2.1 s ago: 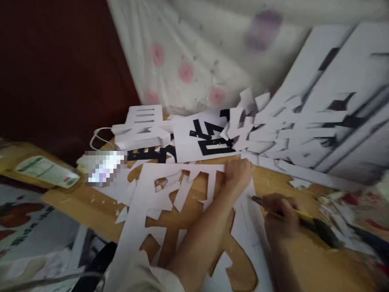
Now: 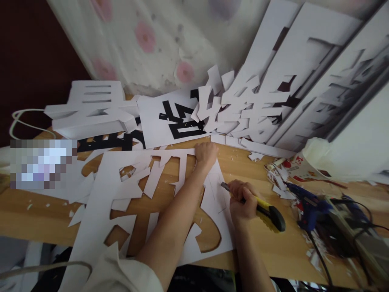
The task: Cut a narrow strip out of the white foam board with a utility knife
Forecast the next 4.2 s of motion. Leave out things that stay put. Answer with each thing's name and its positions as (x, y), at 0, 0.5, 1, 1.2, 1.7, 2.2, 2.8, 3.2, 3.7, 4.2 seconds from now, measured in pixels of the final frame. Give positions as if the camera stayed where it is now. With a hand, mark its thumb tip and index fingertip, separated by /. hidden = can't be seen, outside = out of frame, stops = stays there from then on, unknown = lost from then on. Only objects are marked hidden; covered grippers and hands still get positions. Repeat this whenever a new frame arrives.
yellow and black utility knife: (257, 204) (258, 209) (259, 213) (261, 216) (266, 224) (268, 235) (268, 245) (269, 248) stops
right hand: (241, 189)/(242, 202) (243, 193)/(243, 207) (244, 197)/(244, 211) (245, 198)/(246, 213) (249, 204)/(249, 222) (253, 213)/(252, 230) (255, 221)/(252, 237) (254, 225)/(251, 240) (251, 222)/(250, 240) (252, 223)/(252, 240)

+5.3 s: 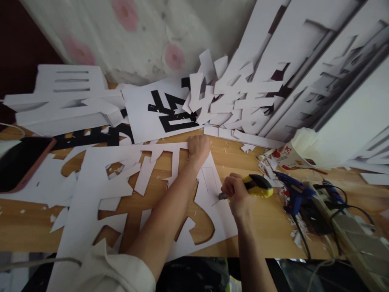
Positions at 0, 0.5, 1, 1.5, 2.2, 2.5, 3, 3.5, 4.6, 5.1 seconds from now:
yellow and black utility knife: (247, 187) (245, 184) (367, 248) (314, 233) (346, 271) (306, 234) (285, 232) (265, 217) outside outside
white foam board with cut-outs: (147, 201) (147, 201) (147, 198) (191, 198) (200, 224) (189, 202) (177, 199) (168, 197) (157, 193) (157, 193)
narrow white foam strip: (211, 185) (211, 185) (211, 185) (242, 210) (293, 254) (263, 221) (241, 217) (300, 222) (289, 242) (302, 277)
left hand: (206, 139)/(205, 143) (207, 139)/(205, 143) (210, 145)/(204, 142) (265, 142)/(252, 144) (380, 117)/(318, 137) (296, 173)/(273, 172) (262, 182)/(245, 189) (307, 182)/(274, 176) (333, 291)/(283, 258) (323, 291)/(295, 283)
right hand: (227, 178)/(237, 192) (226, 177)/(235, 188) (340, 215)/(322, 232) (289, 205)/(276, 202) (303, 256)/(268, 215) (271, 222)/(252, 199) (261, 212)/(252, 216) (249, 210)/(244, 213) (317, 279)/(292, 259) (340, 275)/(306, 261)

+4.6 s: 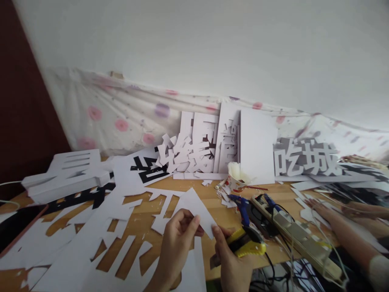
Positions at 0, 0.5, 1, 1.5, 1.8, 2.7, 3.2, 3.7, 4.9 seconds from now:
yellow and black utility knife: (239, 246) (239, 234) (228, 245) (220, 205) (211, 206) (214, 208) stops
narrow white foam strip: (201, 213) (203, 223) (205, 238) (191, 218) (185, 212) (186, 218) (177, 207) (179, 210) (180, 212)
left hand: (201, 213)/(197, 219) (202, 219)/(199, 226) (204, 236)/(199, 242) (192, 218)/(191, 225) (188, 210)/(188, 218) (190, 214)/(195, 220) (178, 206)/(179, 207) (179, 207)/(180, 210) (181, 209)/(180, 211)
right hand: (215, 227)/(217, 233) (222, 220)/(223, 230) (208, 236)/(219, 252) (214, 209)/(218, 206) (211, 209)/(211, 206) (204, 203)/(203, 216) (257, 212)/(262, 203) (249, 217)/(256, 216) (249, 216)/(257, 213)

